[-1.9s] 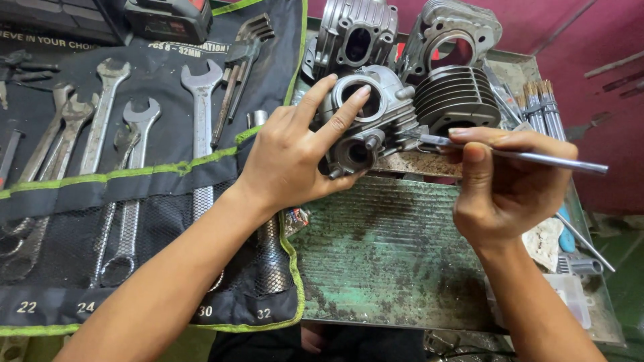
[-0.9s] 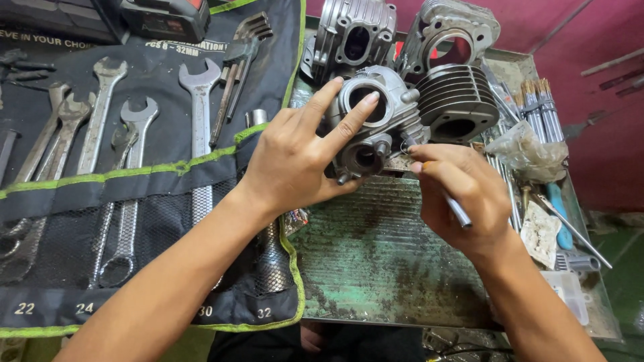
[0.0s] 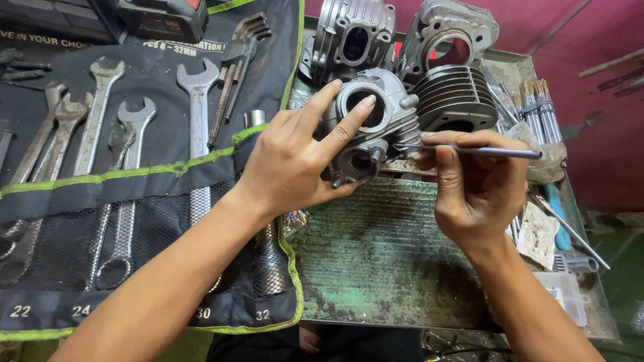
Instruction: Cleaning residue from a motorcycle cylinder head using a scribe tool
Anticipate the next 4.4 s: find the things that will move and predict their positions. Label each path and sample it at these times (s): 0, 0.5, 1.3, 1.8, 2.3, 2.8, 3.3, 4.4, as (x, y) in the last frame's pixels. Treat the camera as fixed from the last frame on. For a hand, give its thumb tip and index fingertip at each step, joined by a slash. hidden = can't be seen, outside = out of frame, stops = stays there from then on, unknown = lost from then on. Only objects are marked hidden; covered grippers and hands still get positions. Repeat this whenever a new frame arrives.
thin silver brush-like scribe tool: (469, 151) (462, 165) (424, 190) (501, 148) (468, 161) (459, 171) (456, 175) (471, 164)
left hand: (367, 174)/(366, 104) (367, 178)/(368, 106) (370, 180)/(372, 105) (367, 173)/(364, 101) (368, 174)/(365, 104) (369, 179)/(370, 108) (368, 184)/(381, 115) (370, 177)/(370, 108)
right hand: (444, 150)/(466, 141) (440, 162)/(461, 157) (409, 174)/(419, 174) (490, 146)/(517, 132) (450, 162)/(466, 134) (439, 168)/(450, 159) (432, 160)/(453, 166) (443, 157)/(474, 157)

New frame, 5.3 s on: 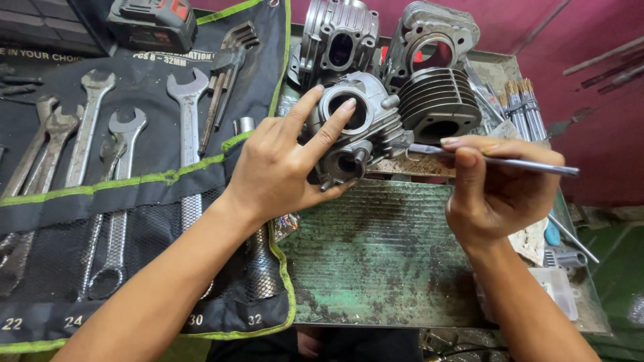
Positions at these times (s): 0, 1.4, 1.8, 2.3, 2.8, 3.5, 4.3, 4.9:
thin silver brush-like scribe tool: (488, 160) (459, 159) (449, 188) (464, 159) (458, 160) (445, 164) (492, 164) (452, 162)
right hand: (470, 148)/(498, 154) (438, 151)/(468, 152) (422, 174)/(447, 180) (462, 158)/(484, 132) (446, 156)/(470, 145) (419, 162)/(448, 152) (466, 153)/(504, 155) (427, 164)/(447, 142)

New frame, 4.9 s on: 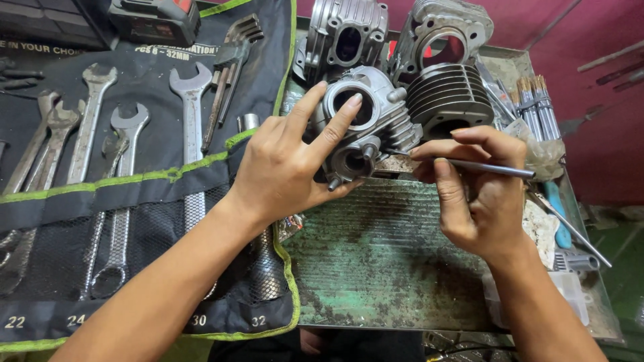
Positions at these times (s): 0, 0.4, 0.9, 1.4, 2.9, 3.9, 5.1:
thin silver brush-like scribe tool: (467, 164) (451, 184) (441, 186) (446, 184) (483, 147) (456, 174) (460, 177)
left hand: (366, 178)/(354, 101) (367, 180)/(359, 106) (369, 183)/(362, 108) (372, 186)/(362, 107) (365, 174)/(351, 97) (371, 185)/(366, 111) (368, 179)/(354, 100)
right hand: (439, 165)/(462, 143) (423, 182)/(438, 162) (416, 176)/(426, 174) (414, 167)/(434, 170) (461, 140)/(500, 114) (425, 167)/(454, 166) (429, 166)/(455, 166)

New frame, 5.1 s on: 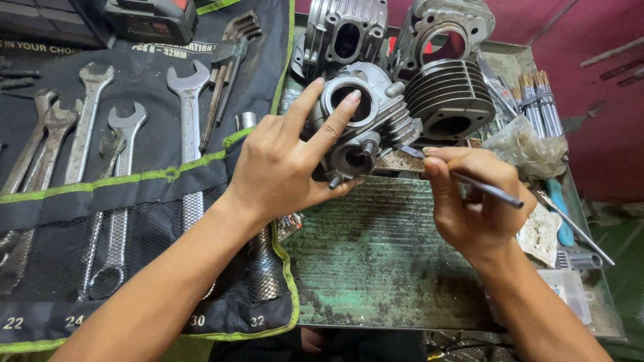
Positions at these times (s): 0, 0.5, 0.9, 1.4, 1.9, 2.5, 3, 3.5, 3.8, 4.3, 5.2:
thin silver brush-like scribe tool: (461, 177) (510, 180) (466, 180) (521, 139) (520, 117) (510, 119) (524, 116) (510, 115) (509, 117) (506, 112) (526, 110)
left hand: (367, 179)/(353, 99) (365, 176)/(354, 101) (365, 180)/(357, 105) (356, 179)/(356, 108) (357, 180)/(359, 112) (355, 178)/(356, 110) stops
right hand: (429, 166)/(455, 166) (485, 161)/(514, 168) (435, 165)/(461, 166) (515, 122)/(529, 135) (511, 99)/(526, 112) (504, 103)/(517, 115) (511, 99)/(526, 112) (516, 99)/(521, 107) (519, 99)/(522, 112) (498, 98)/(507, 104) (532, 98)/(535, 105)

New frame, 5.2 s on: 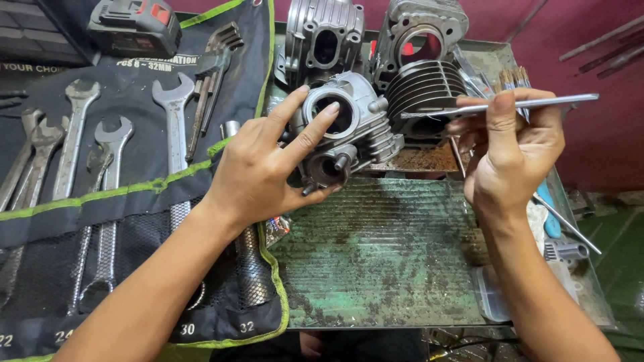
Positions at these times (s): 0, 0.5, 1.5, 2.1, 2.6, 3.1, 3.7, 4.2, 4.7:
thin silver brush-like scribe tool: (499, 106) (483, 106) (487, 105) (482, 105) (490, 101) (485, 104) (483, 107) (490, 110) (484, 138)
right hand: (502, 93)/(508, 100) (491, 94)/(494, 98) (496, 91)/(498, 97) (480, 95)/(485, 96) (484, 88)/(489, 94) (491, 91)/(491, 96) (480, 95)/(484, 98) (490, 96)/(492, 100) (470, 128)/(466, 131)

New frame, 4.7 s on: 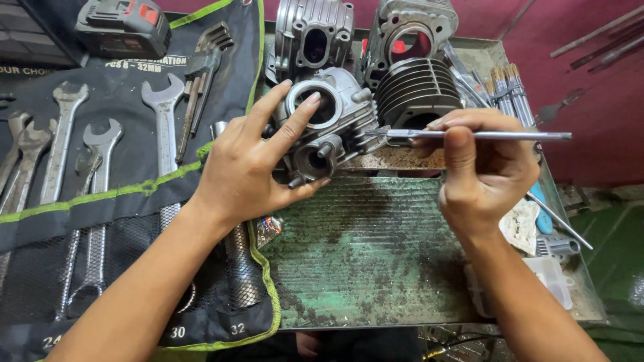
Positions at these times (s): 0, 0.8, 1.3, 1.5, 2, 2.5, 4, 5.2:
silver cylinder head with round port: (326, 123) (326, 124) (332, 129) (329, 126) (330, 128) (334, 134) (343, 144) (339, 136)
thin silver brush-like scribe tool: (469, 135) (411, 167) (408, 182) (406, 180) (402, 177) (412, 171) (430, 170) (401, 187)
left hand: (323, 176)/(314, 102) (317, 176)/(313, 103) (317, 185)/(323, 114) (317, 182)/(319, 109) (318, 188)/(320, 110) (324, 187)/(328, 118) (330, 195)/(343, 138) (327, 190)/(337, 122)
right hand: (454, 125)/(451, 128) (391, 163)/(387, 153) (386, 181)/(379, 168) (383, 177)/(380, 166) (379, 174)/(375, 162) (402, 165)/(382, 165) (425, 163)/(403, 171) (389, 185)/(374, 178)

